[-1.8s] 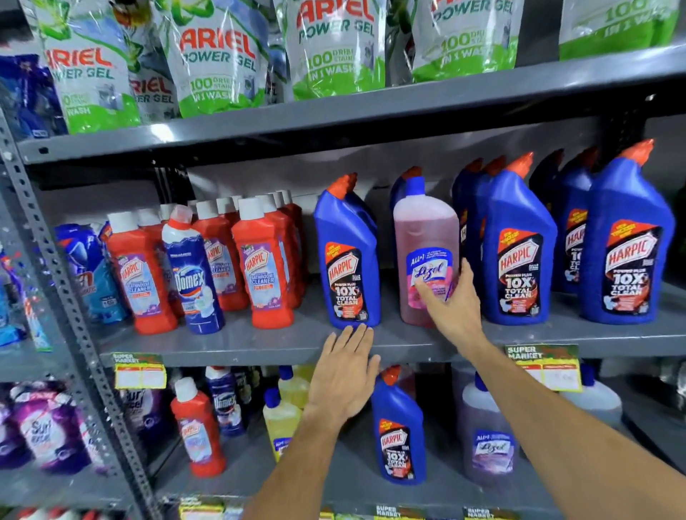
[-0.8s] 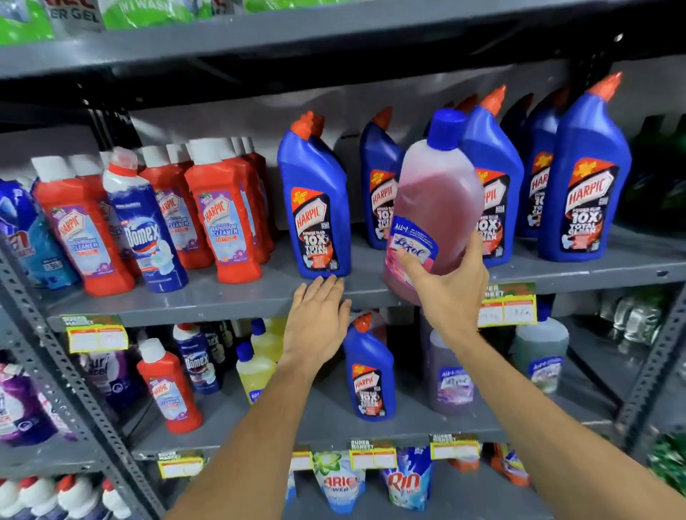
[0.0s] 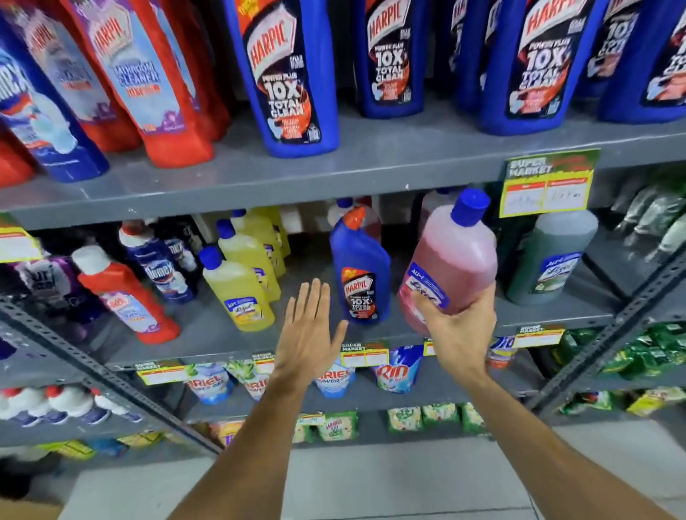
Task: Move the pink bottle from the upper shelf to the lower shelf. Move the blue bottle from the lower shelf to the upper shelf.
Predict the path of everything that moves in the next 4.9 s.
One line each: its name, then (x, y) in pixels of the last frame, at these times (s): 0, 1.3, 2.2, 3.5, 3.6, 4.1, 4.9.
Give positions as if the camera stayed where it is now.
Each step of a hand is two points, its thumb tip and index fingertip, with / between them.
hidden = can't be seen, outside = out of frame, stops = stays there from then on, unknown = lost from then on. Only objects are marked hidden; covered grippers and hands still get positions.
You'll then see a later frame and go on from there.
pink Lizol bottle: (450, 266) (406, 258) stops
blue Harpic bottle with orange cap: (360, 270) (360, 270) (360, 270) (374, 285) (371, 270) outside (414, 9)
left hand: (343, 319)/(322, 283) (337, 339)/(320, 313) (327, 341)/(311, 316) (324, 321)/(302, 288) (316, 303)/(293, 267) (306, 164)/(261, 112) (317, 176)/(289, 153)
right hand: (414, 293)/(463, 261) (397, 304)/(423, 280) (368, 299)/(388, 275) (371, 315)/(391, 271) (372, 304)/(391, 255) outside (400, 100)/outside

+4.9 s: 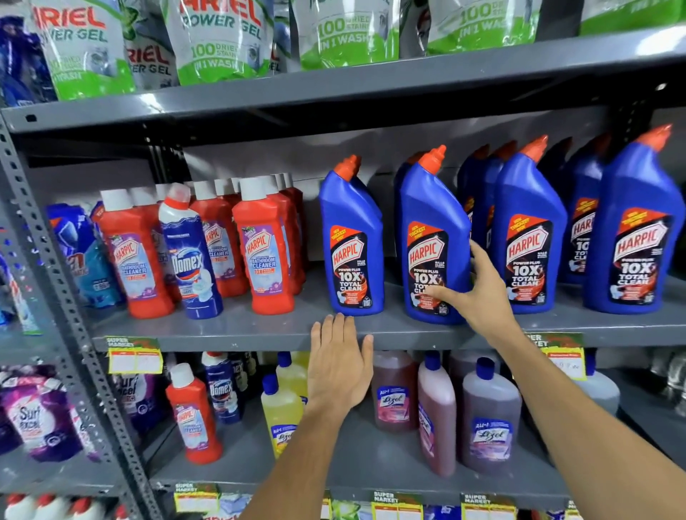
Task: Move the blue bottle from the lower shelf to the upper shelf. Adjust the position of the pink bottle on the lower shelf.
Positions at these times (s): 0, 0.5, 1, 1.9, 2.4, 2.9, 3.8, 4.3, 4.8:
pink Lizol bottle: (436, 414) (436, 414) (436, 414) (436, 414) (436, 414) (435, 404) (400, 412) stops
blue Harpic bottle with orange cap: (434, 241) (429, 237) (430, 236) (433, 299) stops
left hand: (367, 334)/(348, 314) (367, 335)/(347, 317) (367, 336)/(348, 317) (367, 334)/(347, 307) (361, 441)/(340, 399) (351, 487)/(336, 454) stops
right hand: (427, 292)/(460, 239) (421, 303)/(452, 252) (425, 306)/(453, 258) (428, 303)/(472, 255) (430, 391)/(451, 371) (423, 431)/(453, 420) (393, 459)/(410, 423) (396, 455)/(410, 418) (395, 455)/(410, 426)

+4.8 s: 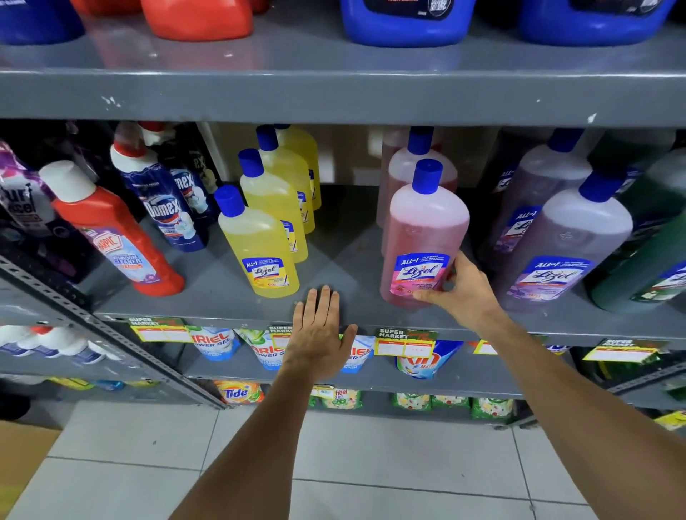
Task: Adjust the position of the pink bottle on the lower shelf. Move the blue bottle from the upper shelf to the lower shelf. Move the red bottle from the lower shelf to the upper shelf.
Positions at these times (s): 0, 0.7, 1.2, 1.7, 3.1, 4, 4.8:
pink Lizol bottle: (422, 238) (386, 269) stops
dark blue Domex bottle: (38, 19) (38, 19) (38, 19) outside (201, 239) (187, 218) (187, 218)
red Harpic bottle with white cap: (114, 234) (114, 234) (114, 234) (114, 234) (114, 234) (107, 235) (85, 245)
left hand: (352, 324)/(334, 290) (127, 256)/(37, 190) outside outside (145, 310)/(120, 285) (144, 313)/(121, 285) (61, 293)/(7, 252)
right hand: (412, 294)/(433, 260) (269, 267)/(260, 197) outside outside (182, 268)/(200, 237) (111, 260)/(143, 221) (100, 273)/(108, 234)

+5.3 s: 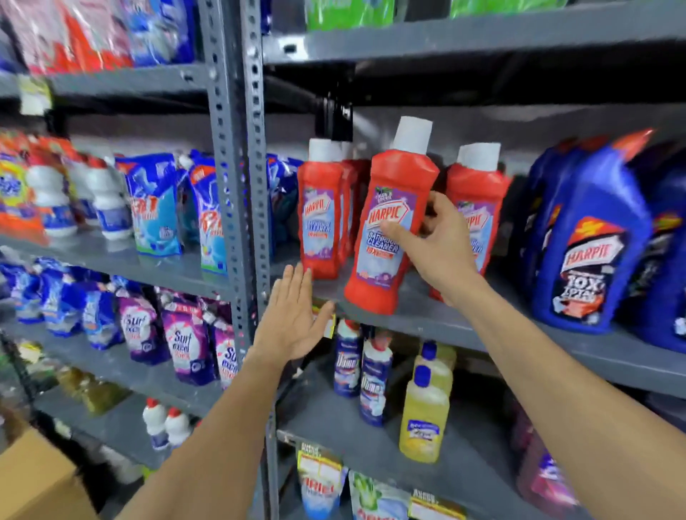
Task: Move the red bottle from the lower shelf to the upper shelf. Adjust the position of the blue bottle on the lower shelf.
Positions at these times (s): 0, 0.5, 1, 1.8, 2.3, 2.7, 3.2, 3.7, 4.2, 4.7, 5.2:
dark blue Domex bottle: (375, 378) (375, 378) (375, 378) (375, 378) (375, 378) (375, 378) (375, 378) (381, 375) (356, 381) (345, 376) (344, 374)
red Harpic bottle with white cap: (390, 220) (385, 225) (387, 223) (387, 218) (388, 216) (388, 213) (391, 272) stops
left hand: (328, 301)/(306, 268) (329, 302)/(309, 275) (328, 303)/(311, 281) (328, 305)/(311, 286) (329, 305)/(310, 286) (328, 306)/(310, 286) (319, 404)/(297, 366) (320, 439)/(306, 409) (316, 442)/(305, 411) stops
right hand: (382, 227)/(403, 204) (371, 275)/(398, 220) (381, 279)/(405, 239) (380, 275)/(411, 237) (384, 272)/(410, 237) (382, 270)/(408, 239) (351, 377)/(368, 348) (359, 394)/(387, 372) (340, 396)/(360, 377) (333, 391)/(351, 376) (334, 395)/(352, 377)

